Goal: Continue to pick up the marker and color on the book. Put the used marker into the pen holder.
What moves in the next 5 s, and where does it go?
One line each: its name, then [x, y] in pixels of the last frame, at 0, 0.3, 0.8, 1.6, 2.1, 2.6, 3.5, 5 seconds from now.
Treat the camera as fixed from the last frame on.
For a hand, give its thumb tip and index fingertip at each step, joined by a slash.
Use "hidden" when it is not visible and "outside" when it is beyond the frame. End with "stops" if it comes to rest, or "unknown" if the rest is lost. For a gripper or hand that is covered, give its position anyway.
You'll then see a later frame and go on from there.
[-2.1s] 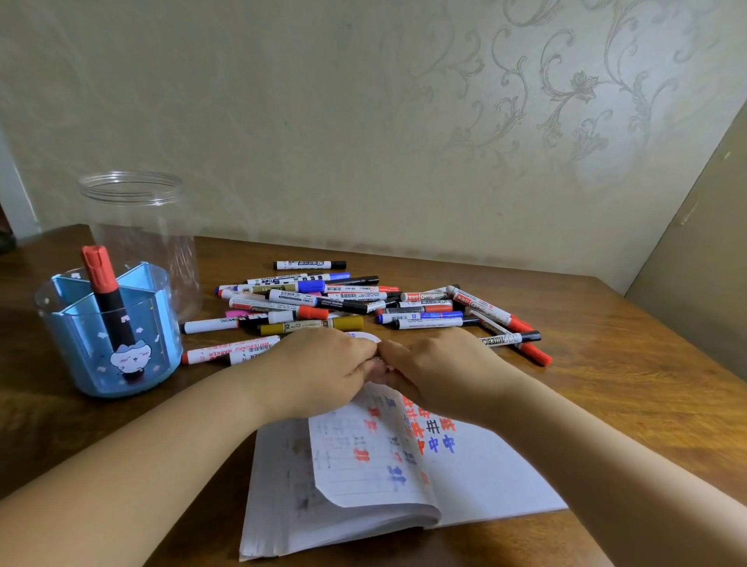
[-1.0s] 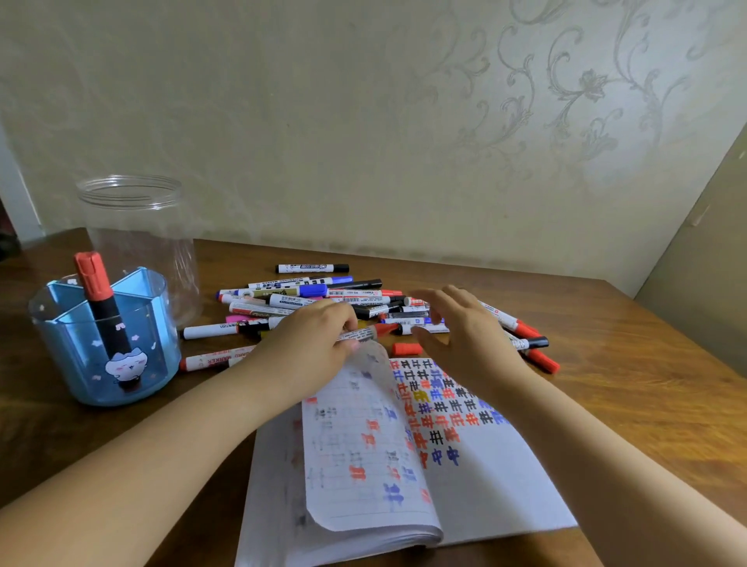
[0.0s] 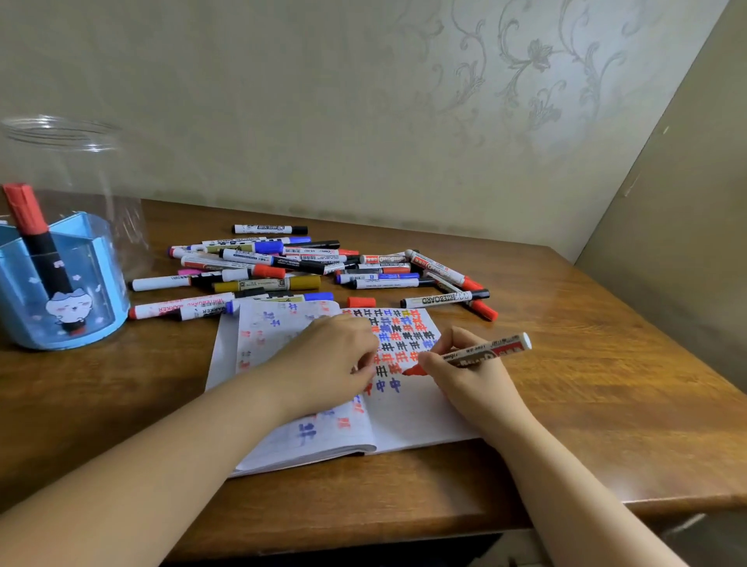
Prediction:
red and white whiteboard marker: [469, 354] [475, 361] [472, 363] [473, 362] [489, 349] [460, 300] [407, 286] [43, 240]
red marker cap: [362, 303] [362, 303] [362, 303] [362, 303] [362, 303] [366, 303] [342, 300] [46, 297]
left hand: [377, 358]/[366, 367] [370, 359]/[390, 366] [368, 357]/[391, 365] [368, 356]/[390, 366] [347, 325]/[353, 315] [366, 299]/[381, 289] [327, 306]/[340, 290] outside
right hand: [415, 353]/[430, 365] [419, 354]/[443, 373] [418, 358]/[439, 375] [420, 355]/[441, 375] [428, 337]/[444, 346] [419, 291]/[418, 299] [362, 279]/[377, 293] outside/[35, 218]

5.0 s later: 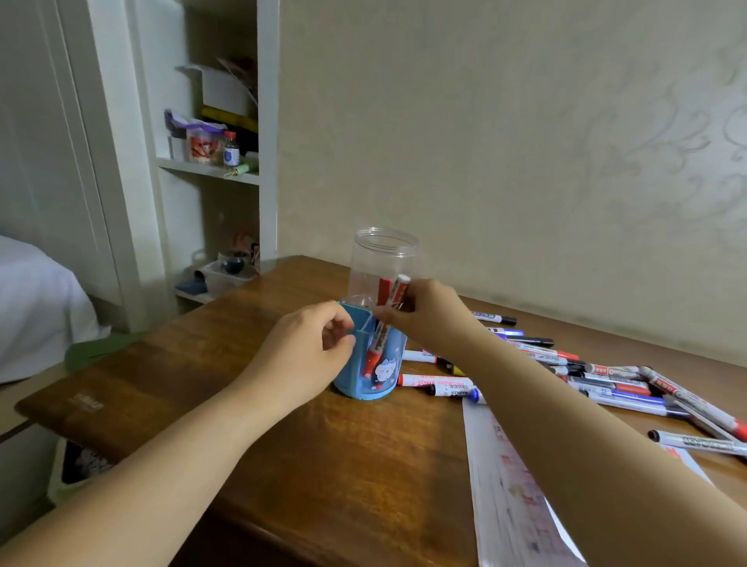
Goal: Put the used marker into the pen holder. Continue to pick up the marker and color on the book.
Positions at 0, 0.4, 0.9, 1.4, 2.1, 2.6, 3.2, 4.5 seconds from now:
red and white whiteboard marker: [385, 325] [397, 337] stops
red marker cap: [371, 364] [376, 370] [383, 378] stops
white marker with black end: [628, 405] [628, 405] [628, 405] [599, 404] [634, 436] [624, 436] [640, 440] outside
open notebook: [531, 491] [531, 491] [531, 491] [531, 491] [531, 491] [531, 491] [531, 491] [601, 518]
left hand: [355, 332]/[357, 323] [448, 380]/[451, 369] [634, 443]/[630, 443] [574, 416]/[579, 414] [640, 431]/[630, 423] [628, 444]/[615, 455] [628, 451]/[609, 468] [701, 493]/[697, 492]
right hand: [372, 307]/[386, 310] [463, 330]/[467, 325] [692, 425]/[670, 413] [608, 400]/[595, 385] [640, 440]/[629, 432] [630, 462]/[615, 453] [618, 457]/[620, 458] [739, 508]/[746, 500]

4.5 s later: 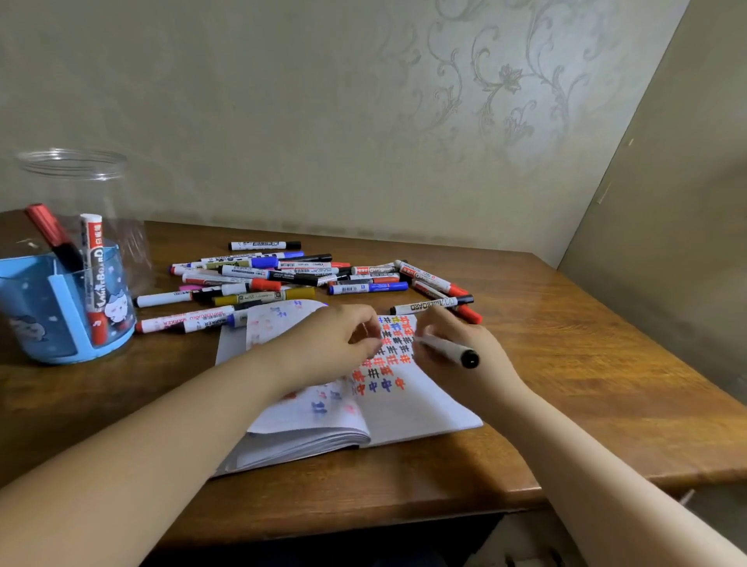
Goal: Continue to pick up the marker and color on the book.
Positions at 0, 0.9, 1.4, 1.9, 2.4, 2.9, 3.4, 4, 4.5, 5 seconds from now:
white marker with black end: [447, 348] [468, 350] [464, 351] [468, 350] [474, 350] [372, 347] [372, 320] [369, 324] [347, 326] [333, 329]
black marker cap: hidden [447, 334] [447, 334] [447, 334] [447, 334] [450, 338] [451, 340] [420, 325] [397, 326] [378, 328]
left hand: [384, 338]/[385, 339] [363, 364]/[383, 369] [362, 362]/[384, 367] [367, 356]/[383, 366] [364, 361]/[382, 367] [386, 286]/[391, 306] [375, 329]/[383, 316] [377, 327]/[386, 311] [357, 328]/[360, 327] [347, 330]/[351, 330]
right hand: [412, 340]/[414, 333] [418, 353]/[438, 370] [418, 356]/[440, 372] [425, 360]/[443, 372] [427, 363]/[448, 371] [394, 318]/[389, 304] [457, 329]/[448, 314] [425, 327]/[410, 308] [401, 329]/[383, 315] [381, 333]/[364, 314]

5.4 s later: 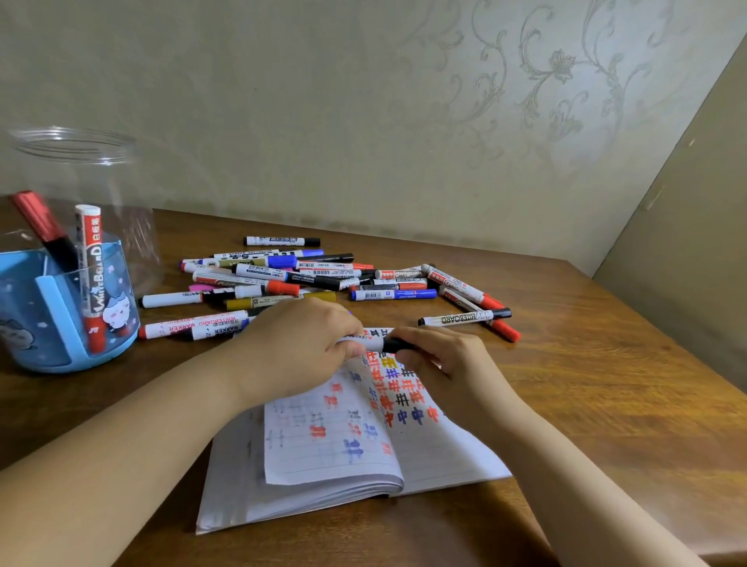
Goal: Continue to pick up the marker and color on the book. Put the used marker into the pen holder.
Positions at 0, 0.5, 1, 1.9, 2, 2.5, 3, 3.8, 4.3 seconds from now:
white marker with black end: [360, 344] [331, 342] [213, 198] [75, 211] [89, 207] [96, 220] stops
black marker cap: [397, 345] [354, 347] [170, 285] hidden hidden hidden hidden hidden hidden
gold-labelled marker with blue end: [278, 320] [278, 320] [278, 320] [278, 320] [278, 320] [278, 320] [278, 320] [320, 315] [436, 285]
blue marker cap: hidden hidden hidden hidden hidden hidden hidden [356, 314] [407, 332]
blue pen holder: [69, 306] [69, 306] [69, 306] [83, 284] [86, 281] [119, 308] [86, 312] stops
left hand: [371, 337]/[368, 333] [322, 332]/[339, 319] [89, 343]/[88, 316] [84, 327]/[95, 298] [86, 319]/[97, 295] [25, 283]/[27, 245] [239, 298]/[246, 290] [302, 311]/[313, 298] [412, 312]/[409, 314]
right hand: [398, 350]/[380, 330] [323, 342]/[321, 332] [165, 244]/[174, 240] [43, 147]/[67, 153] [67, 138]/[80, 148] [92, 193]/[80, 181] [308, 279]/[296, 275] [339, 326]/[346, 296] [412, 283]/[402, 296]

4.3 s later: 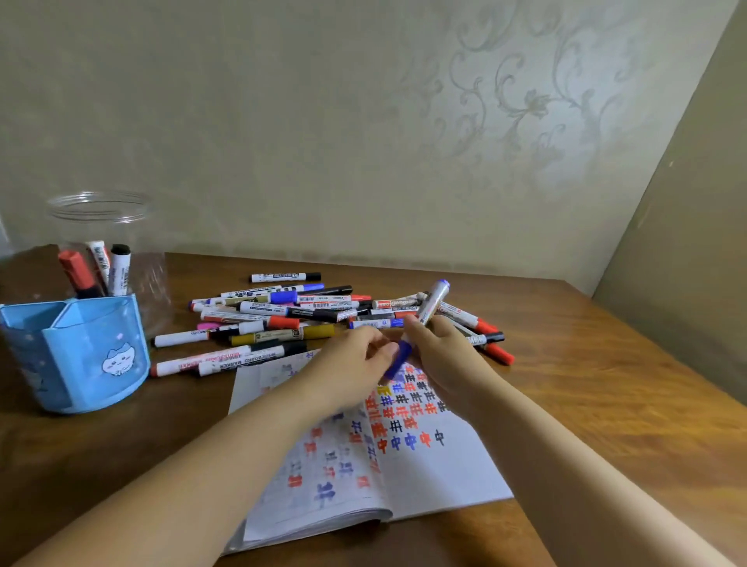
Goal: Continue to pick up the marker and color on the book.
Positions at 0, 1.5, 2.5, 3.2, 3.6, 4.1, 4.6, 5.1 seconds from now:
gold-labelled marker with blue end: [426, 313] [501, 399] [510, 410] [472, 364] [443, 359] [408, 363] outside hidden
blue marker cap: [397, 360] [380, 399] [375, 400] [384, 389] [377, 388] [338, 407] hidden hidden
left hand: [400, 341]/[398, 343] [402, 399]/[402, 378] [390, 401]/[391, 390] [408, 393]/[416, 376] [396, 388]/[407, 380] [363, 407]/[377, 400] unknown
right hand: [399, 314]/[392, 326] [458, 371]/[457, 391] [463, 407]/[492, 424] [421, 360]/[435, 372] [392, 355]/[414, 377] [348, 372]/[368, 393] outside unknown

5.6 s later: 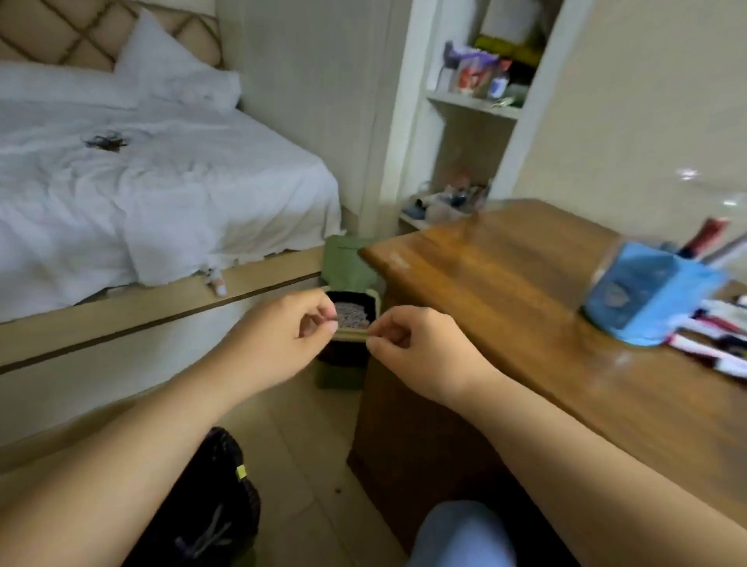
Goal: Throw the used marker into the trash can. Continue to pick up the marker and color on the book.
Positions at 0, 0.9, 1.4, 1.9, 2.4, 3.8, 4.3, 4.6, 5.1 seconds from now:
left hand: [337, 323]/[343, 321] outside outside outside outside outside outside outside outside
right hand: [369, 336]/[363, 327] outside outside outside outside outside outside outside outside

